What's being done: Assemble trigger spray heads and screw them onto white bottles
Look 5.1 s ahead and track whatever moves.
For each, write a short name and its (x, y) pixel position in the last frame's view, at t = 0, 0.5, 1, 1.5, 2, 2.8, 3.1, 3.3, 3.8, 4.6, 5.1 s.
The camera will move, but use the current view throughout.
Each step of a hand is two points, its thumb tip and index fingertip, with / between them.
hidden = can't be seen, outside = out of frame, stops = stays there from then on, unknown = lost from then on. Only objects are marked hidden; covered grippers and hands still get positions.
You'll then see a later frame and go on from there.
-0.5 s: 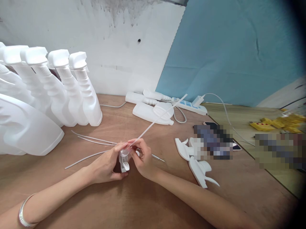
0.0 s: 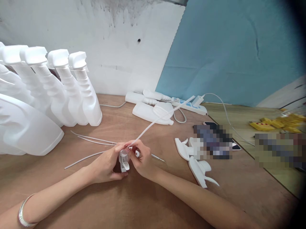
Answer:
thin white dip tube: (157, 120) (165, 126) (160, 138) (148, 121) (141, 117) (144, 115) (148, 116) stops
right hand: (128, 150)/(127, 148) (128, 152)/(126, 153) (126, 153)/(124, 155) (123, 152)/(123, 156) (123, 151)/(123, 155) (134, 149)/(129, 146) (144, 135)/(139, 137) (141, 135)/(136, 135) (135, 125)/(137, 112) (137, 122)/(140, 110) (134, 122)/(141, 111)

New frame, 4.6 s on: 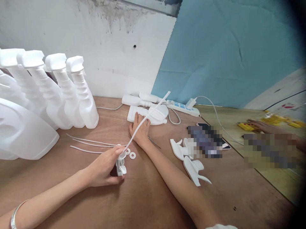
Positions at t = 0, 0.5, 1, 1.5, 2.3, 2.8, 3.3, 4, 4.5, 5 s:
white trigger spray head: (121, 164) (121, 164) (121, 164) (121, 165) (120, 164) (121, 165) (110, 159) (113, 157) stops
thin white dip tube: (144, 119) (145, 119) (144, 120) (143, 121) (143, 120) (143, 120) (134, 121) (143, 127) stops
white plastic bottle: (143, 116) (141, 117) (136, 120) (128, 125) (124, 119) (127, 114) (149, 80) (231, 56) (202, 68) (248, 48)
left hand: (121, 174)/(130, 150) (121, 175)/(130, 150) (121, 174)/(130, 150) (121, 175)/(130, 150) (120, 176)/(130, 150) (120, 175)/(129, 151) (112, 161)/(118, 148) (111, 161)/(119, 150) stops
right hand: (133, 124)/(137, 112) (131, 124)/(138, 113) (126, 126)/(134, 117) (122, 134)/(125, 120) (127, 134)/(129, 112) (134, 124)/(138, 122) (143, 103)/(145, 104) (187, 81)/(187, 83) (176, 85)/(175, 89) (177, 87)/(181, 86)

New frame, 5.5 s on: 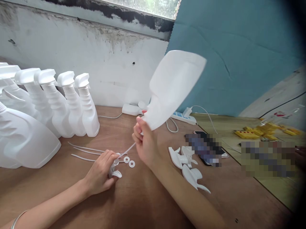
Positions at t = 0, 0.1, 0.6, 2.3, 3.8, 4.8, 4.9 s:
white trigger spray head: (114, 169) (113, 169) (112, 169) (110, 175) (109, 177) (111, 176) (111, 176)
thin white dip tube: (128, 150) (123, 155) hidden hidden hidden hidden hidden
white plastic bottle: (172, 86) (151, 93) (134, 107) (125, 126) (126, 130) (134, 130) (134, 130)
left hand: (114, 171)/(121, 160) (115, 171)/(121, 159) (113, 171)/(116, 164) (112, 172)/(118, 155) (117, 173)/(116, 158) (116, 170)/(119, 153) (117, 169)/(117, 153)
right hand: (140, 118)/(142, 114) (127, 126)/(130, 121) (113, 141)/(116, 141) (112, 162)/(104, 160) (120, 161)/(112, 149) (112, 161)/(118, 149) (112, 161)/(119, 149)

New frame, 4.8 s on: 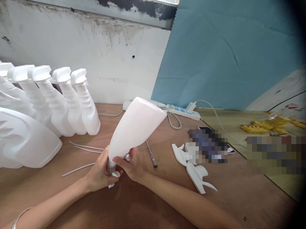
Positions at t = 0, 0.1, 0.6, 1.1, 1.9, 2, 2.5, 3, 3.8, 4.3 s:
white trigger spray head: (113, 175) (113, 175) (111, 169) (107, 161) (106, 163) (107, 161) (102, 156) (92, 147) (75, 152) (71, 142)
white plastic bottle: (135, 127) (135, 127) (141, 132) (146, 132) (152, 132) (155, 135) (150, 139) (145, 122) (131, 150) (126, 149)
left hand: (118, 169)/(120, 152) (118, 167)/(118, 151) (115, 164)/(113, 148) (120, 163)/(111, 140) (110, 144)/(110, 140) (112, 145)/(112, 141) (112, 148)/(111, 148) (102, 139)/(101, 137) (87, 143)/(86, 139) (82, 143)/(80, 139)
right hand: (113, 160)/(119, 148) (113, 160)/(120, 147) (114, 158)/(114, 155) (117, 151)/(117, 148) (122, 147)/(123, 150) (122, 147)/(122, 151) (117, 152)/(114, 152) (141, 135)/(138, 123) (152, 165)/(157, 141) (148, 163)/(155, 147)

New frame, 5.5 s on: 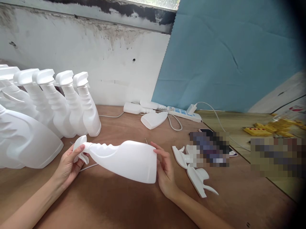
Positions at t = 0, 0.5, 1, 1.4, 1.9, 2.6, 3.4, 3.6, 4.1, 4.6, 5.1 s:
white plastic bottle: (128, 161) (127, 158) (129, 160) (130, 160) (130, 160) (131, 160) (127, 167) (126, 165) (131, 159) (132, 157) (131, 156)
right hand: (158, 159)/(154, 152) (146, 171)/(153, 147) (146, 175)/(151, 157) (148, 173)/(151, 162) (149, 168)/(149, 161) (154, 163)/(147, 154) (150, 172)/(141, 178) (149, 170)/(144, 168) (147, 168)/(149, 156) (154, 157)/(148, 151) (148, 164)/(149, 150)

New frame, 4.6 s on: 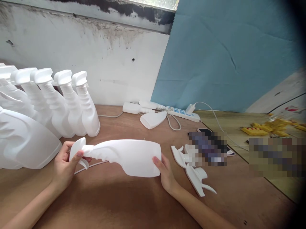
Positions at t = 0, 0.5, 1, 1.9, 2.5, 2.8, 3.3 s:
white trigger spray head: (77, 150) (79, 149) (81, 156) (81, 122) (82, 74) (86, 81) (136, 99)
white plastic bottle: (131, 156) (130, 156) (127, 165) (132, 162) (113, 145) (114, 145) (125, 157)
left hand: (84, 150)/(79, 149) (85, 145)/(86, 143) (90, 146)/(92, 141) unknown
right hand: (153, 156)/(147, 150) (147, 163)/(148, 150) (149, 169)/(147, 164) (144, 180)/(156, 168) (126, 165)/(119, 153) (131, 153)/(117, 153) (134, 144)/(118, 151)

